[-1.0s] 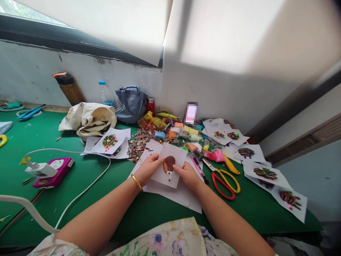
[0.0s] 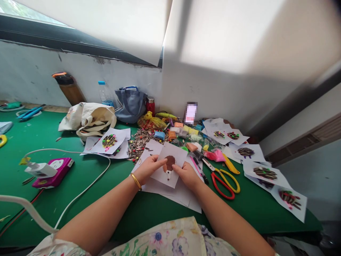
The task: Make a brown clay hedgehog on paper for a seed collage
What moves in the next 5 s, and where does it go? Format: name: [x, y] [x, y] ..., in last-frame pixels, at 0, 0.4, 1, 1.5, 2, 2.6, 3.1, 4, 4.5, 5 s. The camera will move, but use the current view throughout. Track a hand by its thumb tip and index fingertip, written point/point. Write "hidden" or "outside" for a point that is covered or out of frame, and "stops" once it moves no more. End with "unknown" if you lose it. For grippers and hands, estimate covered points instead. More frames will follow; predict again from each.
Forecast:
left hand: [168, 160]/[165, 168] [169, 164]/[167, 167] [172, 169]/[171, 167] [169, 162]/[166, 168] [167, 159]/[164, 168] [161, 163]/[162, 157] [159, 165]/[164, 165] [165, 175]/[170, 166] [166, 181]/[170, 168] [167, 181]/[171, 167]
right hand: [172, 166]/[167, 163] [172, 165]/[168, 162] [171, 167]/[166, 162] [171, 167]/[167, 164] [171, 168]/[167, 164] [184, 159]/[183, 159] [186, 164]/[187, 164] [189, 168]/[185, 166] [193, 161]/[190, 162] [213, 147]/[210, 147]

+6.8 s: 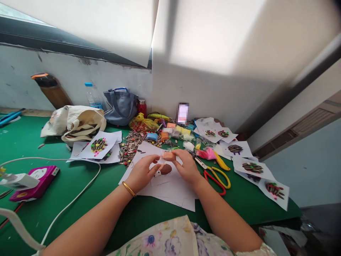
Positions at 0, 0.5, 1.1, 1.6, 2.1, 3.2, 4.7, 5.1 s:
packet of peach clay: [169, 156] [166, 160] [166, 162] [185, 146] hidden [180, 146] stops
left hand: [160, 164]/[161, 159] [157, 161]/[161, 157] [159, 163]/[161, 157] [157, 162]/[159, 159] [157, 162]/[159, 161] [155, 163]/[158, 163] [159, 165]/[160, 165] [159, 163]/[155, 164]
right hand: [173, 160]/[171, 153] [168, 166]/[168, 159] [168, 167]/[167, 162] [186, 148]/[189, 147] [171, 144]/[173, 145] [169, 166]/[164, 159] [171, 166]/[165, 158] [170, 165]/[166, 157]

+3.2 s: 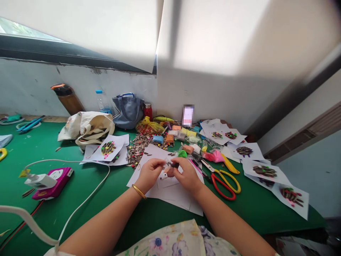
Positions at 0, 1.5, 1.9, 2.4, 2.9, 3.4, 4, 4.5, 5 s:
clear packet of black clay: [173, 164] [173, 166] [173, 164] [174, 164] [178, 150] [195, 156] stops
left hand: [162, 165]/[165, 165] [165, 167]/[167, 167] [166, 165]/[162, 165] [165, 162]/[163, 158] [161, 158]/[163, 156] [160, 157]/[162, 164] [164, 163]/[167, 167] [160, 168]/[166, 164] [160, 171]/[162, 170]
right hand: [176, 168]/[171, 161] [177, 168]/[171, 160] [177, 167]/[173, 159] [175, 166]/[173, 162] [181, 154]/[178, 151] [177, 160]/[173, 155] [176, 166]/[174, 165] [181, 161]/[180, 161] [177, 163]/[175, 162]

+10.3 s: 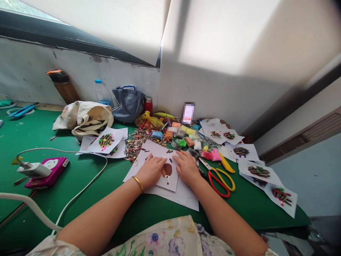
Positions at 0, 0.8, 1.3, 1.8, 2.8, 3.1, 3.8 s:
small piece of black clay: hidden hidden hidden hidden [186, 157] [173, 161] [172, 162]
right hand: [179, 165]/[173, 157] [177, 163]/[172, 157] [192, 163]/[192, 165] [193, 160]/[192, 159] [189, 157]/[185, 157] [180, 164]/[172, 160] [180, 166]/[171, 161]

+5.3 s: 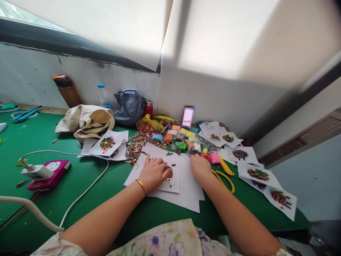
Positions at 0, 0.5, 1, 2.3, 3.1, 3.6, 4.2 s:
left hand: [170, 170]/[167, 170] [169, 170]/[167, 170] [169, 170]/[166, 170] [172, 172]/[172, 166] [169, 168]/[169, 167] [157, 165]/[166, 162] [159, 166]/[165, 167]
right hand: [196, 161]/[194, 160] [196, 159]/[193, 159] [196, 159]/[195, 158] [177, 167]/[176, 166] [174, 169]/[175, 168] [181, 169]/[177, 166] [181, 172]/[174, 169]

